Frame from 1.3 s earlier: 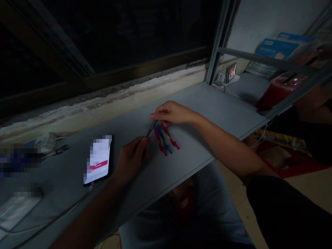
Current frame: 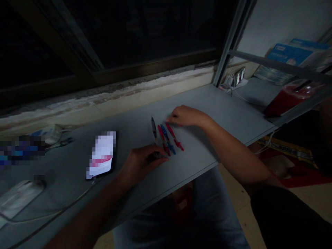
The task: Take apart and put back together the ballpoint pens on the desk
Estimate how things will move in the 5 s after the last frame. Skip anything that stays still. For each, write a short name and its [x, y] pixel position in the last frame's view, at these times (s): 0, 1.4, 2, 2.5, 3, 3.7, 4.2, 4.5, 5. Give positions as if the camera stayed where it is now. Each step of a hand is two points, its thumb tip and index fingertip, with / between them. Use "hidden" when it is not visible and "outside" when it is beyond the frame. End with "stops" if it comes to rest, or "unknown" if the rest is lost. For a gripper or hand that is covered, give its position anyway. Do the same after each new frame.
black ballpoint pen: [155, 131] [158, 147] stops
red ballpoint pen: [175, 138] [169, 125] [158, 129] [156, 127] [153, 128] [156, 126] [158, 122] [158, 123] [156, 126]
left hand: [168, 160]/[164, 157] [169, 159]/[168, 153] [157, 145]/[148, 136] [152, 142]/[149, 133] [149, 139]/[152, 142] [149, 137]/[152, 140] [155, 141]/[156, 144] [155, 142]/[157, 145] [153, 140]/[154, 146]
right hand: [165, 121]/[175, 126] [164, 121]/[164, 117] [149, 122]/[162, 125] [148, 112]/[164, 126] [154, 122]/[162, 122] [161, 121]/[164, 118] [162, 109]/[161, 102] [162, 109]/[163, 104] [155, 118]/[165, 121]

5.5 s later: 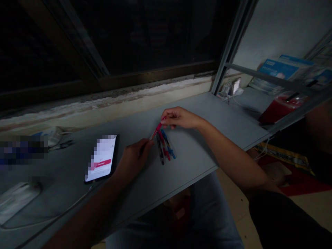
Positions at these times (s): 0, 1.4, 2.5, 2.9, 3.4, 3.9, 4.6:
red ballpoint pen: [156, 131] [163, 142] stops
left hand: [154, 143]/[153, 148] [167, 163]/[169, 149] [167, 165]/[173, 157] [167, 164]/[173, 158] [167, 165]/[173, 159] stops
right hand: [159, 123]/[165, 124] [152, 122]/[167, 129] [152, 130]/[166, 136] [153, 130]/[166, 136] [153, 132]/[166, 136] stops

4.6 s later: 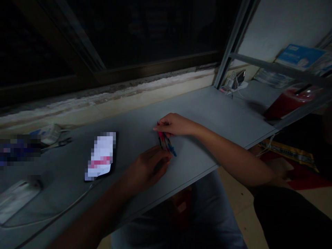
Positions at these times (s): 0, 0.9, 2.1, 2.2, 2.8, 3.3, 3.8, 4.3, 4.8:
red ballpoint pen: [164, 141] [164, 142] [182, 137] stops
blue ballpoint pen: [170, 145] [170, 145] [171, 142] [168, 137] [157, 129] [158, 128] [159, 131] [158, 127] [158, 130]
left hand: [168, 163]/[173, 159] [169, 165]/[174, 155] [166, 154]/[169, 151] [165, 153]/[167, 148] [154, 143]/[153, 136] [151, 143]/[154, 137] [153, 144]/[155, 147] [151, 141]/[154, 144] [151, 141]/[155, 143]
right hand: [152, 130]/[164, 135] [157, 127]/[166, 132] [165, 139]/[160, 130] [162, 135]/[157, 123] [150, 114]/[165, 132] [154, 119]/[170, 127] [156, 120]/[170, 127] [159, 123]/[164, 120] [161, 117]/[167, 116]

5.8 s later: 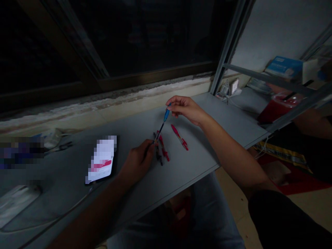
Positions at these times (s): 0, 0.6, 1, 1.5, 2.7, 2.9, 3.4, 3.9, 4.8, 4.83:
blue ballpoint pen: [161, 127] [157, 133] [159, 132] [159, 132] [160, 143] [159, 141] [161, 142] [161, 142] [176, 138] [176, 138]
left hand: [155, 145]/[158, 148] [155, 144]/[157, 144] [154, 143]/[156, 143] [153, 142]/[155, 142] [171, 167]/[169, 161] [170, 163]/[168, 162] [172, 162]/[169, 163] [172, 161]/[169, 162] [162, 155]/[160, 160] [162, 155]/[160, 160]
right hand: [166, 109]/[166, 106] [160, 124]/[162, 121] [158, 124]/[167, 126] [159, 122]/[170, 128] [152, 132]/[166, 136] [153, 136]/[166, 138] [155, 136]/[166, 141] [156, 136]/[167, 140] [171, 136]/[174, 130] [171, 136]/[173, 130]

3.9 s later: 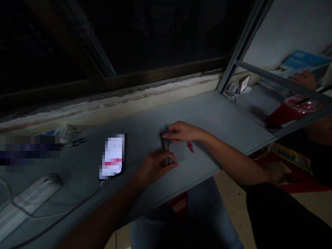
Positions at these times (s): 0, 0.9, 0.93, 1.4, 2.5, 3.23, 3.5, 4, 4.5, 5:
blue ballpoint pen: [168, 145] [183, 140] [182, 140] [181, 142] [175, 146] stops
red ballpoint pen: hidden [169, 144] [168, 144] [166, 140] [174, 139] [167, 138] [164, 134] [163, 134] [165, 131] [166, 132]
left hand: [178, 163]/[174, 163] [168, 155]/[166, 160] [167, 155]/[166, 160] [164, 153]/[163, 158] [172, 161]/[171, 157] [162, 149]/[164, 154] [157, 146]/[161, 154] [155, 145]/[159, 149] stops
right hand: [162, 138]/[173, 142] [177, 136]/[179, 130] [177, 136]/[179, 131] [176, 138]/[176, 134] [162, 124]/[177, 134] [160, 128]/[177, 138] [162, 136]/[167, 133] [167, 129]/[169, 126] [170, 122]/[171, 117] [172, 113]/[173, 109]

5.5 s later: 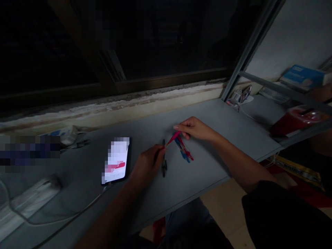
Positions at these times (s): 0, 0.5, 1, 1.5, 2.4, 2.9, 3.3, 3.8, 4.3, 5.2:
black ballpoint pen: [164, 160] [164, 160] [164, 160] [164, 160] [164, 160] [164, 160] [164, 160] [163, 153] [160, 143] [172, 144]
red ballpoint pen: [170, 141] [172, 140] [174, 140] [180, 150] [179, 152] [179, 152] [180, 148] [181, 151] stops
left hand: [165, 150]/[167, 152] [163, 149]/[166, 150] [163, 150]/[164, 148] [182, 173]/[179, 166] [187, 179]/[178, 171] [187, 178]/[179, 171] [186, 173]/[178, 170] [168, 157]/[160, 159] [162, 151]/[159, 156] [169, 153]/[168, 159]
right hand: [173, 129]/[181, 134] [174, 130]/[180, 134] [172, 129]/[186, 137] [168, 135]/[180, 139] [168, 143]/[180, 145] [168, 142]/[179, 145] [166, 140]/[175, 144] [169, 138]/[179, 140] [169, 156]/[171, 154] [176, 147]/[178, 136]

